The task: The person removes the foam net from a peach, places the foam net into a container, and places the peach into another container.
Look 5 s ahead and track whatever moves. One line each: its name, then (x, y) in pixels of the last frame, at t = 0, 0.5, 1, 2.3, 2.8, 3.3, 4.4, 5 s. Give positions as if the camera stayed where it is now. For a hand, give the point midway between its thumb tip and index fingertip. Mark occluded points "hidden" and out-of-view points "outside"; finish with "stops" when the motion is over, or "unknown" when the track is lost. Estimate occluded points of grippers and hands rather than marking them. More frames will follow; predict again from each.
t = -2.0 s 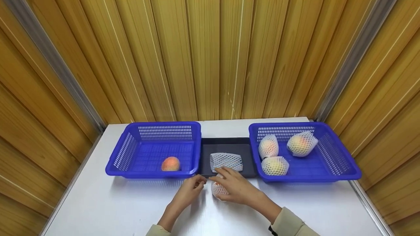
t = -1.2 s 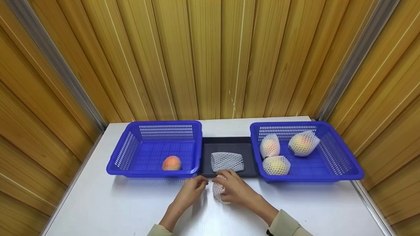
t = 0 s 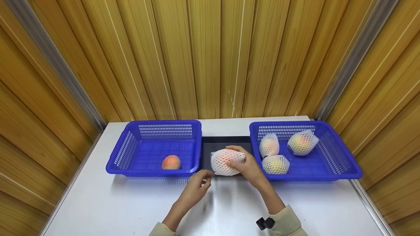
orange-red peach: (227, 161) (227, 162) (226, 163) (223, 164) (221, 165) (220, 166) (214, 164) (204, 162)
left hand: (216, 180) (217, 169) (223, 171) (226, 168) (221, 172) (224, 170) (218, 167) (209, 164)
right hand: (230, 157) (232, 157) (230, 158) (228, 159) (229, 160) (231, 162) (235, 162) (243, 158)

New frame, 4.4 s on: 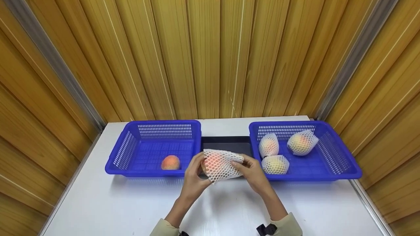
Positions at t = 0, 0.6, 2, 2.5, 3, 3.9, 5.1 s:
orange-red peach: (213, 165) (204, 162) (180, 161) (175, 162) (173, 161) (172, 160) (169, 160)
white foam net: (222, 165) (230, 160) (229, 155) (228, 154) (228, 151) (223, 145) (213, 152)
left hand: (217, 168) (209, 164) (185, 162) (180, 163) (179, 162) (178, 161) (174, 161)
right hand: (235, 162) (243, 158) (243, 154) (243, 151) (244, 149) (237, 141) (223, 155)

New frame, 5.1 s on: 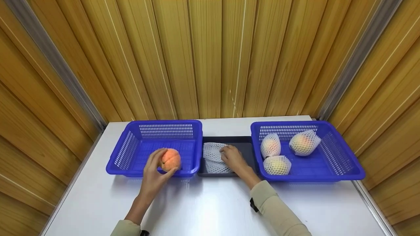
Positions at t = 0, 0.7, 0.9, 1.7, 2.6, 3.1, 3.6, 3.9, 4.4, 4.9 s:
orange-red peach: (170, 160) (164, 154) (162, 154) (156, 156) (161, 162) (162, 162) (163, 164) (161, 164) stops
left hand: (175, 161) (170, 155) (168, 155) (162, 156) (167, 163) (170, 162) (170, 159) (177, 160) (197, 164) (224, 173)
right hand: (225, 156) (221, 158) (222, 157) (223, 162) (226, 165) (227, 164) (234, 160) (246, 156) (266, 156) (282, 155)

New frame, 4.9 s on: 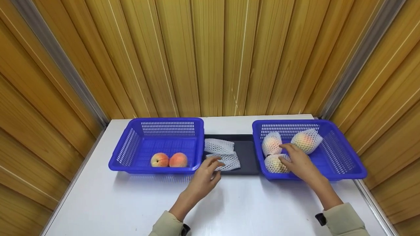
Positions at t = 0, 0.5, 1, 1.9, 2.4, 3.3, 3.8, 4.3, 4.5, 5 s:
yellow peach: (276, 164) (276, 164) (276, 164) (276, 164) (276, 161) (277, 159) (280, 151) (280, 150) (278, 150) (267, 152)
white foam net: (276, 163) (276, 163) (276, 163) (275, 163) (275, 161) (276, 159) (278, 153) (278, 151) (276, 151) (265, 153)
left hand: (225, 171) (248, 172) (262, 167) (269, 166) (269, 166) (268, 166) (268, 166) (266, 166) (262, 169) (250, 172)
right hand: (283, 154) (285, 155) (285, 158) (280, 161) (281, 163) (280, 160) (283, 152) (282, 150) (279, 150) (269, 153)

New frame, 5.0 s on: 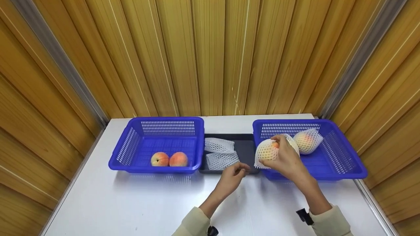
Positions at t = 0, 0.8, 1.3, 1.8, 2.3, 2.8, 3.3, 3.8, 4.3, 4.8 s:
yellow peach: (268, 151) (243, 168) (231, 182) (230, 183) (236, 181) (232, 182) (228, 183) (232, 174) (230, 174) (227, 174)
white foam net: (266, 153) (241, 169) (229, 183) (228, 184) (235, 182) (231, 183) (227, 183) (231, 174) stops
left hand: (251, 171) (222, 182) (217, 183) (214, 183) (214, 182) (214, 183) (215, 183) (218, 181) (223, 178) (226, 177)
right hand: (270, 152) (244, 169) (231, 184) (234, 186) (245, 181) (239, 183) (233, 185) (235, 177) (232, 176) (231, 177)

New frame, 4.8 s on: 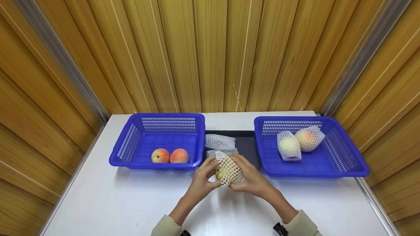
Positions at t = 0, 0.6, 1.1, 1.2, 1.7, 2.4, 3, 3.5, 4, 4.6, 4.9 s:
yellow peach: (228, 171) (227, 171) (226, 171) (226, 171) (222, 171) (213, 168) (196, 157) (179, 142) (163, 139) (142, 150) (144, 151)
white foam net: (228, 169) (227, 169) (226, 169) (226, 170) (224, 170) (224, 168) (238, 163) (242, 152) (241, 150) (239, 139) (230, 141)
left hand: (227, 174) (229, 174) (228, 173) (227, 173) (224, 175) (214, 171) (199, 160) (182, 144) (169, 140) (147, 149) (150, 151)
right hand: (232, 174) (232, 173) (231, 173) (231, 173) (231, 174) (237, 169) (249, 162) (255, 152) (254, 147) (250, 138) (237, 143)

